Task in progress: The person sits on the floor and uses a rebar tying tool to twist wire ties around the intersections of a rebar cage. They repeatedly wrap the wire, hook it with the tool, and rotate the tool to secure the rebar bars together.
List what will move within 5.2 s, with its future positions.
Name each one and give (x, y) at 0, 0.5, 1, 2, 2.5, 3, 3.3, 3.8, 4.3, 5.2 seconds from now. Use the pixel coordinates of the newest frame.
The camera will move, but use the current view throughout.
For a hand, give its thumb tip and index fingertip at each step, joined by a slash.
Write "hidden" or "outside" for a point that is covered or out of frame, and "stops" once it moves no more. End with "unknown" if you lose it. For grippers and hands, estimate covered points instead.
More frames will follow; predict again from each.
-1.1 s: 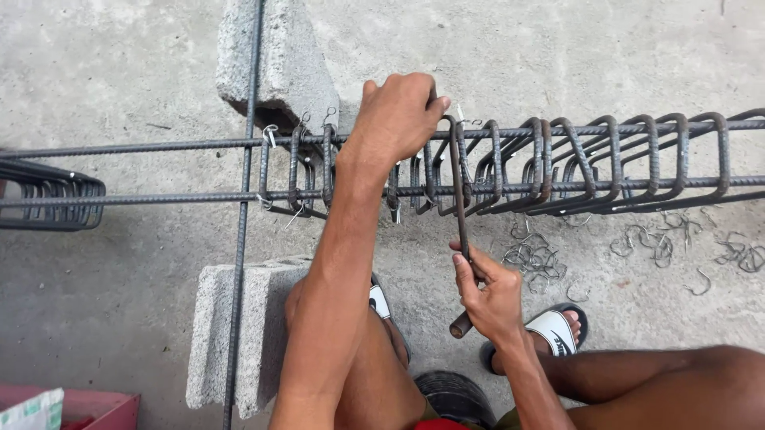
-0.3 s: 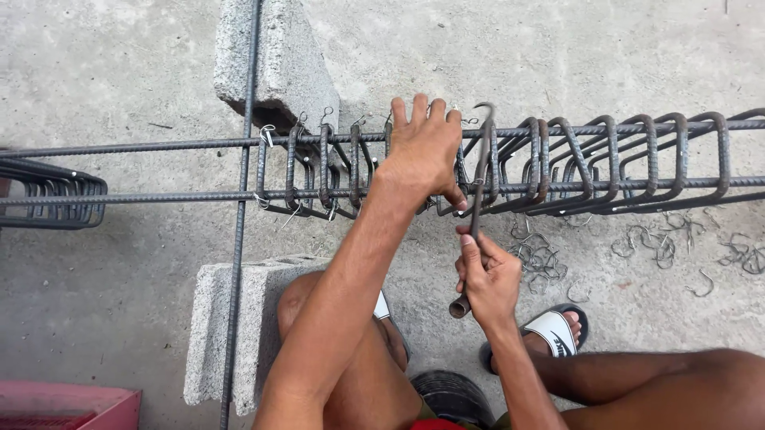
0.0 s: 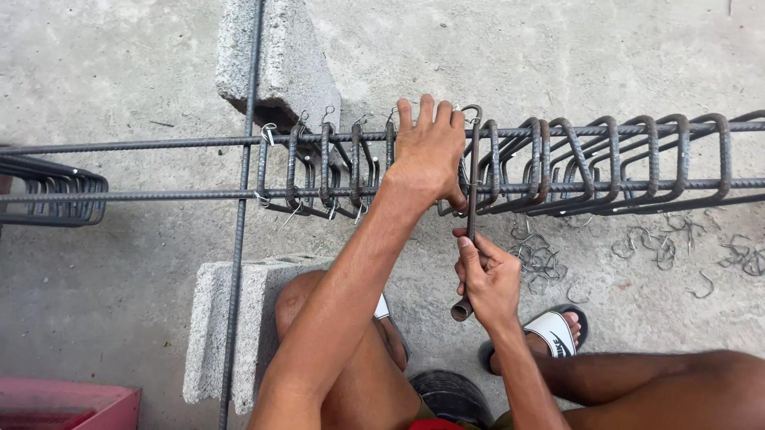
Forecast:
T-handled rebar tying hook: (472, 213) (471, 209) (486, 205) (602, 193) (625, 186) (626, 185) (623, 185) (612, 177) (607, 153) (545, 293)
short bent wire tie: hidden hidden hidden hidden hidden hidden hidden hidden (540, 275) (513, 276)
left hand: (461, 209)/(451, 120) (460, 203)/(454, 116) (446, 169)/(436, 91) (517, 302)/(496, 291) (499, 270)/(503, 259) (500, 267)/(500, 266) (507, 257)/(507, 252) (538, 269)/(535, 269) (521, 284)/(541, 282) (506, 285)/(516, 283)
right hand: (463, 241)/(453, 232) (464, 239)/(454, 231) (476, 236)/(469, 224) (615, 239)/(606, 230) (646, 216)/(654, 183) (628, 220)/(651, 179) (630, 220)/(648, 176) (636, 222)/(651, 175) (636, 229)/(650, 185) (629, 217)/(641, 211)

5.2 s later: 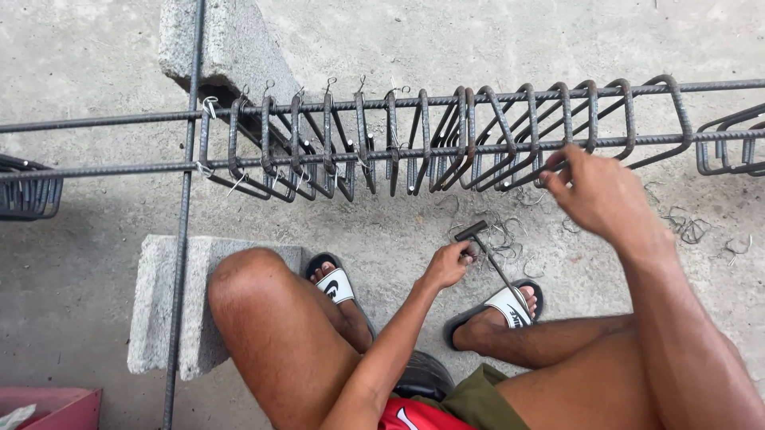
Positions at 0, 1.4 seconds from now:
T-handled rebar tying hook: (497, 268) (547, 246)
left hand: (461, 262)/(471, 260) (478, 257)/(473, 254)
right hand: (546, 175)/(559, 170) (554, 255)/(552, 258)

